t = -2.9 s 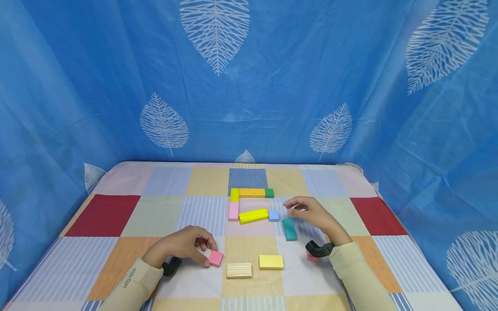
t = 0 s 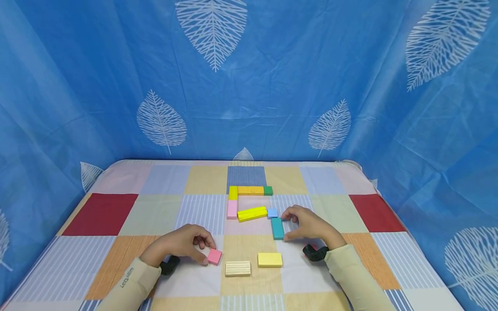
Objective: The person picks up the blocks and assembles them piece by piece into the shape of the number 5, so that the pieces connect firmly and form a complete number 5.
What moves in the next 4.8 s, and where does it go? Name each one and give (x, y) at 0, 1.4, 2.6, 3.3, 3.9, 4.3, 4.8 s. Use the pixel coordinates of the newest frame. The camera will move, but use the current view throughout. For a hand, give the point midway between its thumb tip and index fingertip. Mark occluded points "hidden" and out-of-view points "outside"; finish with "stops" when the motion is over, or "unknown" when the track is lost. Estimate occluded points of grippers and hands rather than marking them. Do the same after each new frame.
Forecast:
right hand: (285, 231) (281, 231) (282, 230) (275, 234) (273, 252) (271, 261) (272, 262)

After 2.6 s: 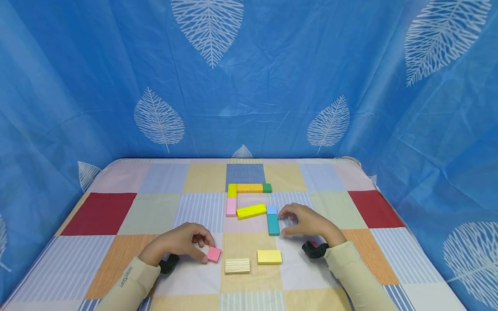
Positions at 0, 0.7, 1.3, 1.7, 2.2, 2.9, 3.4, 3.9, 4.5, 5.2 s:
pale yellow wide block: (269, 257) (269, 257) (269, 257) (269, 256) (269, 255) (268, 249) stops
right hand: (282, 227) (274, 231) (272, 250) (271, 259) (271, 260) (272, 253) (272, 249) (273, 248) (272, 247) (266, 242)

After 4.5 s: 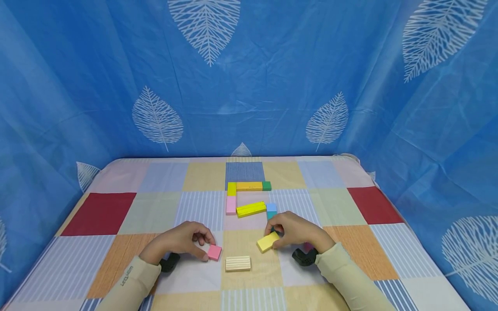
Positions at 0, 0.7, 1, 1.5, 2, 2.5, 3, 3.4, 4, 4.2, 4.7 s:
striped natural wood block: (238, 263) (238, 263) (238, 263) (238, 263) (238, 263) (238, 263) (237, 263) (239, 259) (243, 252) stops
right hand: (272, 245) (266, 239) (262, 239) (253, 243) (244, 249) (240, 259) (241, 267) (243, 263) (247, 256) (248, 254) (249, 252)

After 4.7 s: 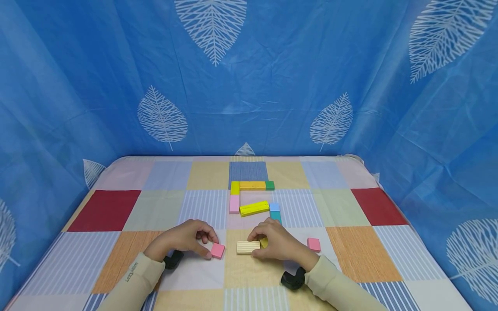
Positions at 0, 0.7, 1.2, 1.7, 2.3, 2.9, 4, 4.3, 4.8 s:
right hand: (252, 251) (252, 251) (253, 251) (259, 233) (280, 215) (304, 219) (314, 244) stops

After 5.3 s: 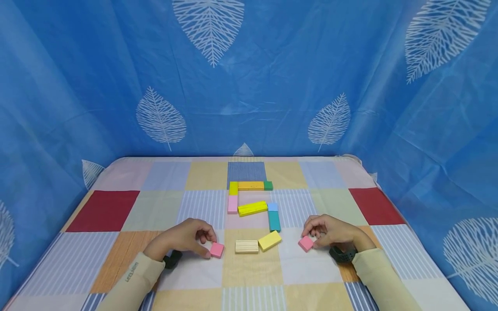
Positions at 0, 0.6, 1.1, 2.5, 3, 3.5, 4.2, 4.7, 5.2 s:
small pink square block: (216, 250) (223, 248) (226, 246) stops
small pink square block: (306, 243) (306, 243) (306, 243) (306, 243) (304, 241) (299, 235) (284, 228) (276, 226) (266, 225)
left hand: (214, 252) (219, 251) (223, 249) stops
right hand: (310, 243) (310, 243) (310, 243) (309, 244) (308, 242) (304, 236) (288, 230) (280, 228) (270, 226)

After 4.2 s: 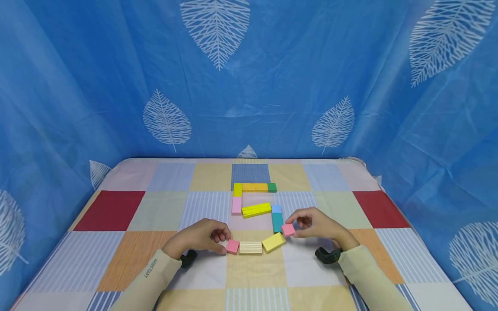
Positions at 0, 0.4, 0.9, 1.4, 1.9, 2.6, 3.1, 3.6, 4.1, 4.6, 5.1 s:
small pink square block: (288, 230) (280, 227) (270, 226) (260, 226) (253, 227) (242, 230) stops
right hand: (292, 231) (284, 229) (274, 228) (264, 228) (256, 229) (245, 232) (246, 233) (253, 226) (264, 220) (279, 227) (283, 237)

